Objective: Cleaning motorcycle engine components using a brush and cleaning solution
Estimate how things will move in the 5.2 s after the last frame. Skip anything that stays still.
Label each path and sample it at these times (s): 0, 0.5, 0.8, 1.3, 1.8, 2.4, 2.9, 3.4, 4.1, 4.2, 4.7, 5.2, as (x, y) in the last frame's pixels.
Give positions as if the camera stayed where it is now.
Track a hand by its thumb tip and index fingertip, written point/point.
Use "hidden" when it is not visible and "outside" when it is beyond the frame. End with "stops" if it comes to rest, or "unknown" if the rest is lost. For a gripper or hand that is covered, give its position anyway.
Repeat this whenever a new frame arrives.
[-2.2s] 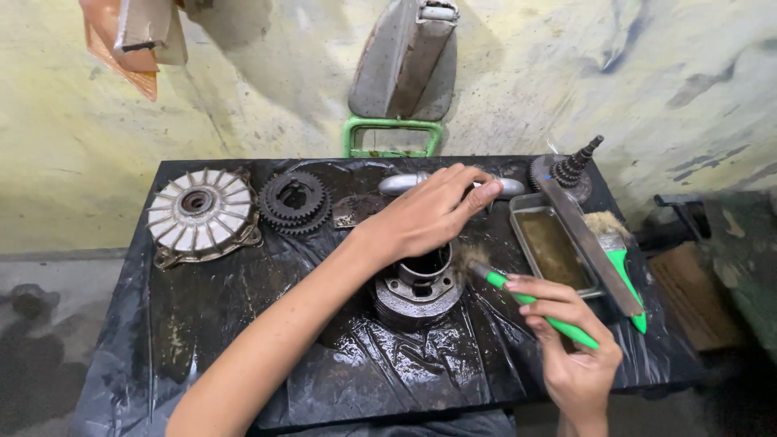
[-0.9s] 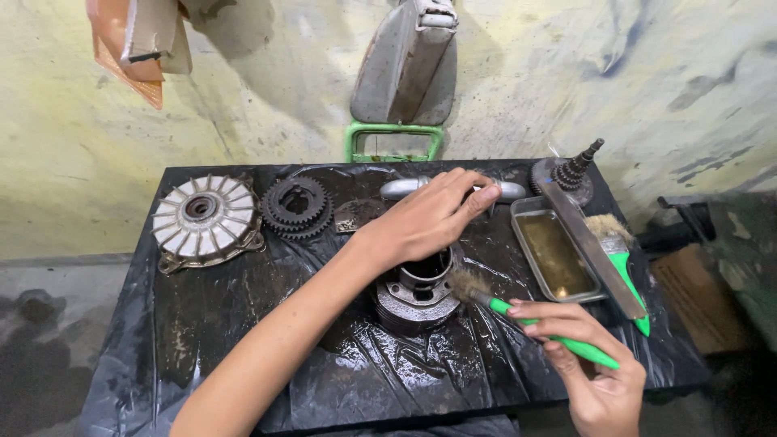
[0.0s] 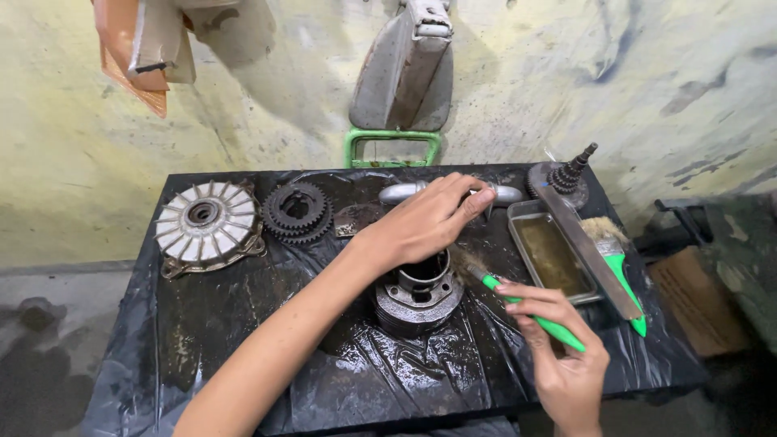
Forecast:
green-handled paintbrush: (512, 297) (514, 297) (513, 291) (514, 294) (517, 296) (513, 300) (516, 300) (513, 298) (535, 299) (537, 305) (509, 257) (507, 228)
right hand: (521, 314)/(506, 315) (524, 314)/(508, 316) (522, 308)/(506, 307) (523, 311)/(505, 311) (527, 313)/(509, 312) (526, 321)/(505, 322) (527, 316)/(507, 322) (524, 316)/(504, 320) (587, 285)/(582, 279) (586, 282)/(580, 278) (521, 218)/(523, 213) (520, 180)/(518, 177)

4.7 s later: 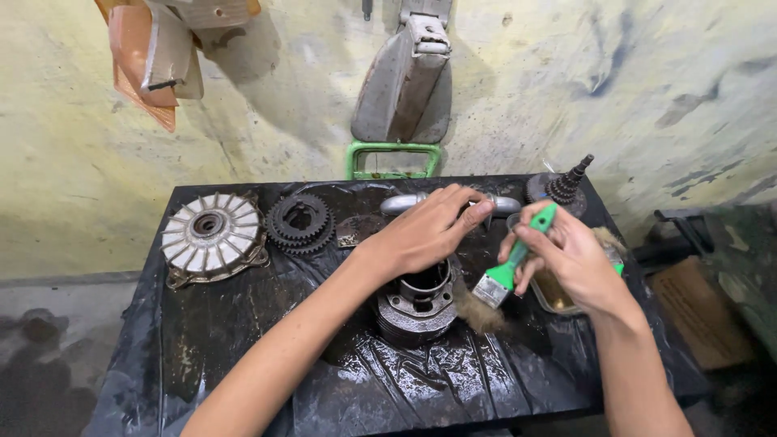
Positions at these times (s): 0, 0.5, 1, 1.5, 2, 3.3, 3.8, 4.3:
green-handled paintbrush: (507, 268) (505, 240) (492, 259) (492, 251) (501, 243) (506, 246) (492, 254) (491, 253)
right hand: (518, 229)/(520, 225) (517, 193)/(516, 190) (492, 211)/(486, 205) (499, 211)/(494, 206) (508, 207)/(507, 200) (512, 205)/(509, 201) (496, 212)/(492, 207) (498, 210)/(494, 203)

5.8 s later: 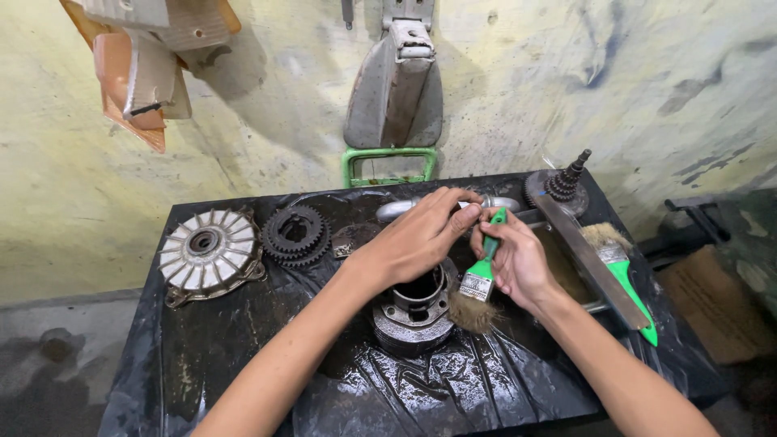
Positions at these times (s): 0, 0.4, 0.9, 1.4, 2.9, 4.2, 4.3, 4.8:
green-handled paintbrush: (483, 266) (485, 264) (488, 262) (488, 261) (495, 253) (485, 265) stops
right hand: (488, 220)/(483, 217) (491, 219)/(487, 216) (495, 216)/(491, 208) (494, 217)/(490, 208) (503, 211)/(501, 203) (485, 220)/(483, 215) (494, 215)/(494, 209) (487, 218)/(485, 214)

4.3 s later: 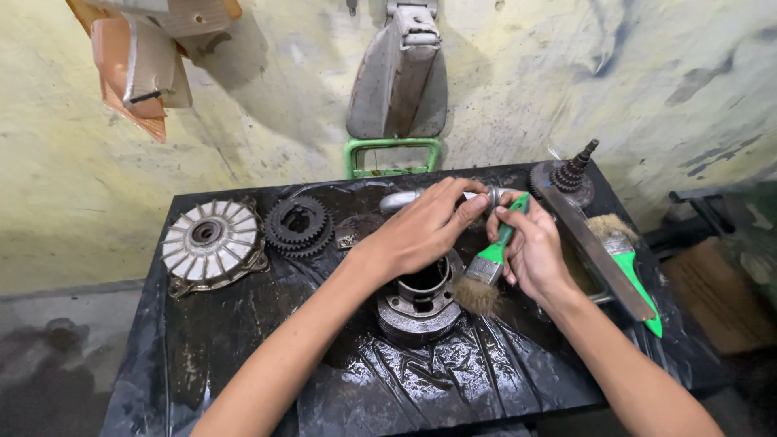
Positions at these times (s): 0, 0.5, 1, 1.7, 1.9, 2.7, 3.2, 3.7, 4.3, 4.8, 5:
green-handled paintbrush: (494, 251) (491, 254) (492, 253) (497, 252) (490, 262) (495, 252) (503, 243) (497, 250) (500, 246) (508, 238) (499, 245)
right hand: (501, 206)/(501, 199) (494, 209)/(492, 204) (493, 208)/(491, 203) (503, 205)/(501, 199) (488, 213)/(485, 207) (498, 206)/(498, 198) (516, 197)/(519, 190) (505, 204)/(506, 199) (511, 201)/(512, 195) (527, 193)/(531, 186) (509, 202)/(511, 195)

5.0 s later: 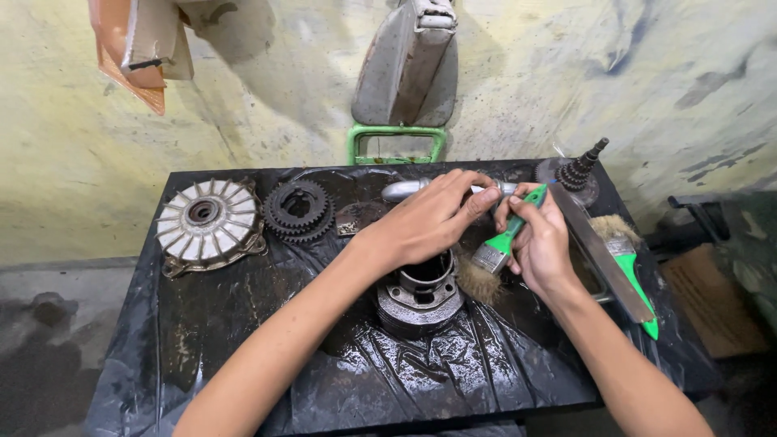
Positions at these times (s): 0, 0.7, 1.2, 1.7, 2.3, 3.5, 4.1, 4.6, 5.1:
green-handled paintbrush: (503, 240) (508, 235) (510, 234) (510, 233) (511, 235) (548, 264) (486, 262) (498, 241) (500, 238)
right hand: (515, 197)/(517, 190) (525, 192)/(527, 185) (529, 192)/(530, 184) (530, 190)/(532, 181) (530, 188)/(531, 179) (555, 290)/(542, 256) (483, 250)/(473, 248) (498, 228)/(486, 218) (500, 218)/(496, 215)

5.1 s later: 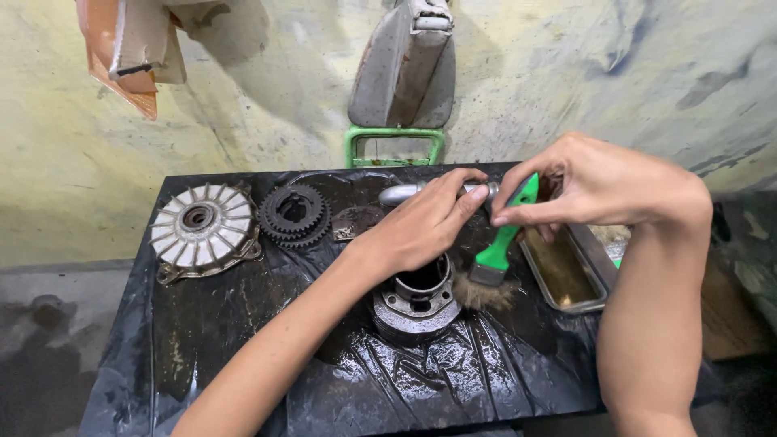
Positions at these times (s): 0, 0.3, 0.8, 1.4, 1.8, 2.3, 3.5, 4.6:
green-handled paintbrush: (499, 246) (498, 255) (504, 251) (502, 245) (504, 261) (507, 223) (507, 231) (509, 254)
right hand: (499, 226)/(495, 223) (502, 236)/(495, 232) (507, 234)/(500, 229) (502, 231)/(498, 220) (509, 250)/(498, 240) (507, 210)/(513, 201) (512, 218)/(510, 211) (514, 248)/(502, 238)

